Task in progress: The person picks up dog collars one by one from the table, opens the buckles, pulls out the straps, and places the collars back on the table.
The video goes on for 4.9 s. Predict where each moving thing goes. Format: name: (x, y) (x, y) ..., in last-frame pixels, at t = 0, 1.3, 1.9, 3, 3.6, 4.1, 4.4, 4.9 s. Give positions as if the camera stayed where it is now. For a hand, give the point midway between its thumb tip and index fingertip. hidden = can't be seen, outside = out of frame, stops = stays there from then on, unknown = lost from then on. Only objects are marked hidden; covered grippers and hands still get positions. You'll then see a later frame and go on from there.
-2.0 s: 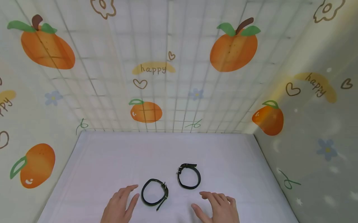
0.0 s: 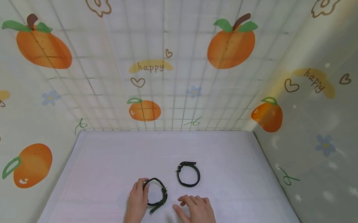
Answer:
olive green dog collar: (154, 193) (165, 203) (168, 203) (174, 205) (175, 203) (176, 204) stops
left hand: (161, 179) (174, 186) (173, 187) (179, 195) (178, 191) (188, 196) stops

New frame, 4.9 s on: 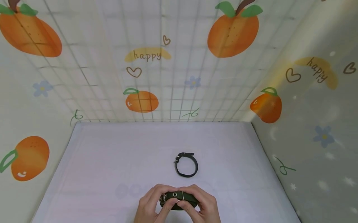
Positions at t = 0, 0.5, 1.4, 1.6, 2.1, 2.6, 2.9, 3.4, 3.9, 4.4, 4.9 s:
olive green dog collar: (178, 199) (178, 199) (178, 199) (179, 199) (178, 195) (180, 188) (180, 181) (181, 177) stops
left hand: (188, 189) (182, 186) (184, 187) (179, 184) (188, 184) (188, 175) (184, 165) (186, 163) (189, 168) (191, 170) (194, 172)
right hand: (188, 192) (189, 190) (189, 191) (189, 191) (189, 187) (191, 179) (192, 173) (195, 169) stops

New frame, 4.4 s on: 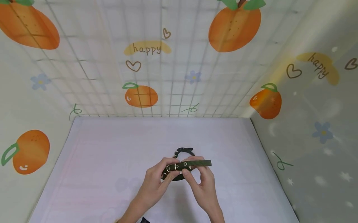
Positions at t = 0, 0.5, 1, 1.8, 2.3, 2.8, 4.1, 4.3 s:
right hand: (194, 163) (195, 165) (198, 165) (194, 168) stops

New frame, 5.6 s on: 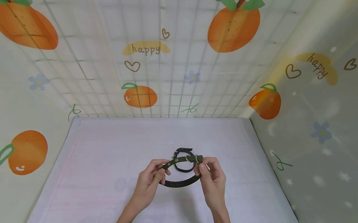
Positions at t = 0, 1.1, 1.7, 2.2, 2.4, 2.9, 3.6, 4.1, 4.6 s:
olive green dog collar: (181, 173) (179, 176) (173, 160) (167, 149) (168, 149) (168, 145) (168, 139) stops
left hand: (179, 164) (174, 157) (154, 146) (149, 142) (150, 143) (148, 141) (146, 136) stops
right hand: (209, 162) (223, 156) (232, 145) (228, 139) (228, 138) (225, 135) (222, 133) stops

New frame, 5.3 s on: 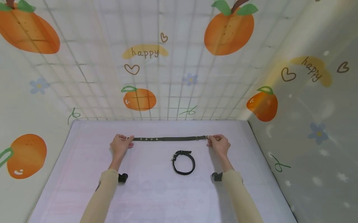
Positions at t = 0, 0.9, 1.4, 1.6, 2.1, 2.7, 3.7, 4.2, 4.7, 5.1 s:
olive green dog collar: (168, 139) (151, 138) stops
black dog collar: (183, 163) (183, 163) (183, 163) (184, 163) (184, 162) (180, 159) (175, 146) stops
left hand: (143, 136) (158, 141) (180, 155) (183, 156) (186, 157) (182, 151) (179, 141) (178, 143) (186, 140) (187, 142)
right hand: (221, 135) (212, 143) (201, 151) (201, 152) (200, 153) (199, 151) (199, 142) (190, 143) (190, 140) (189, 143)

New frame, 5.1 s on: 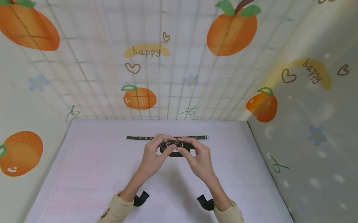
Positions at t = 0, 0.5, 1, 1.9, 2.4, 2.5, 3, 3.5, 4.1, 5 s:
left hand: (187, 142) (184, 140) (191, 141) (187, 138) (189, 136) (188, 136) (187, 134) (190, 141) (191, 144) (190, 145)
right hand: (189, 143) (189, 143) (190, 143) (192, 142) (191, 140) (191, 140) (194, 139) (197, 139) (193, 140) (197, 140)

